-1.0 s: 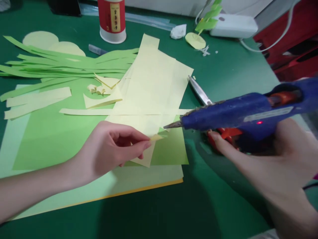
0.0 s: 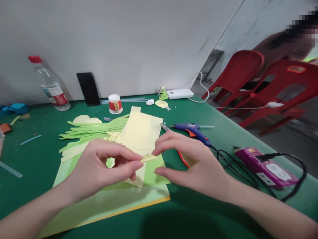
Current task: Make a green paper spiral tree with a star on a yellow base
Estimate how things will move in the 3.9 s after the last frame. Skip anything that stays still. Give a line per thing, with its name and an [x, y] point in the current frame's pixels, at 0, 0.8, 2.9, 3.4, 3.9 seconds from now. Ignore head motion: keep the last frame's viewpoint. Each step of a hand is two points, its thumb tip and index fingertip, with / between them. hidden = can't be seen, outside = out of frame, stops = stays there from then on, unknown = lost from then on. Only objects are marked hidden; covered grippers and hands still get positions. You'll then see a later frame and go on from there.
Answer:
thin rolled yellow paper stick: [144, 159] [152, 176] [151, 175] [152, 173] [153, 172]
left hand: [140, 164]/[145, 170] [149, 180]/[152, 188] [148, 173]/[148, 190] [150, 173]/[148, 189] [149, 172]/[150, 188]
right hand: [154, 169]/[154, 160] [158, 170]/[159, 177] unknown

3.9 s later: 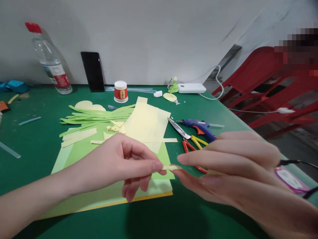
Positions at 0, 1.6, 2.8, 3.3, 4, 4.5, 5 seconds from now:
thin rolled yellow paper stick: [167, 167] [167, 165] [159, 165] [159, 158] [152, 146] [145, 135] [148, 137]
left hand: [162, 167]/[164, 186] [161, 167]/[165, 185] [156, 165]/[154, 175] [151, 156]/[152, 167] [151, 151]/[152, 159] [146, 139]/[147, 145] [145, 140]/[148, 145]
right hand: [180, 166]/[183, 176] [175, 169]/[173, 175] [168, 165]/[169, 176] [191, 158]/[197, 167] [182, 132]/[174, 138] [171, 130]/[172, 132] [170, 129]/[177, 132]

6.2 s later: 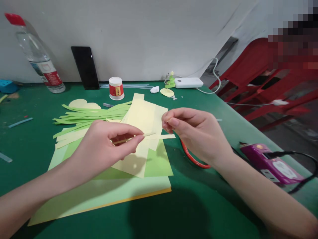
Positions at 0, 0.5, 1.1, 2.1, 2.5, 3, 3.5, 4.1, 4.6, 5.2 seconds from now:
thin rolled yellow paper stick: [143, 135] [143, 135] [141, 134] [134, 129] [136, 129] [136, 129] [136, 133] [135, 132] [134, 132] [154, 138]
left hand: [140, 139]/[143, 144] [140, 140]/[144, 145] [141, 135]/[142, 140] [133, 131]/[134, 135] [134, 131]/[134, 136] [134, 131]/[134, 137] [134, 130]/[135, 137] [133, 130]/[132, 139] [133, 128]/[134, 134] [148, 138]/[152, 155]
right hand: [167, 120]/[164, 124] [163, 122]/[164, 124] [149, 150]/[149, 152] [164, 142]/[165, 144] [158, 148]/[154, 151] [157, 150]/[155, 153] [187, 88]/[186, 95] [174, 94]/[177, 92] [182, 82]/[185, 81] [156, 143]/[152, 138]

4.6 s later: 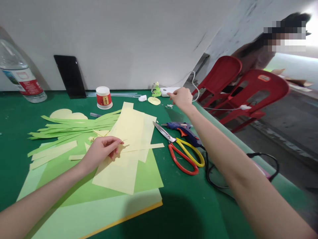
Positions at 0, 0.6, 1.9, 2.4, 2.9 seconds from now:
thin rolled yellow paper stick: [123, 145] [141, 157] [135, 160] [82, 170] hidden
left hand: [122, 141]/[124, 148] [135, 157]/[139, 176] [138, 204]/[140, 207] unknown
right hand: [167, 93]/[170, 92] [143, 164]/[139, 158] [138, 158]/[139, 162] [97, 163]/[99, 165] unknown

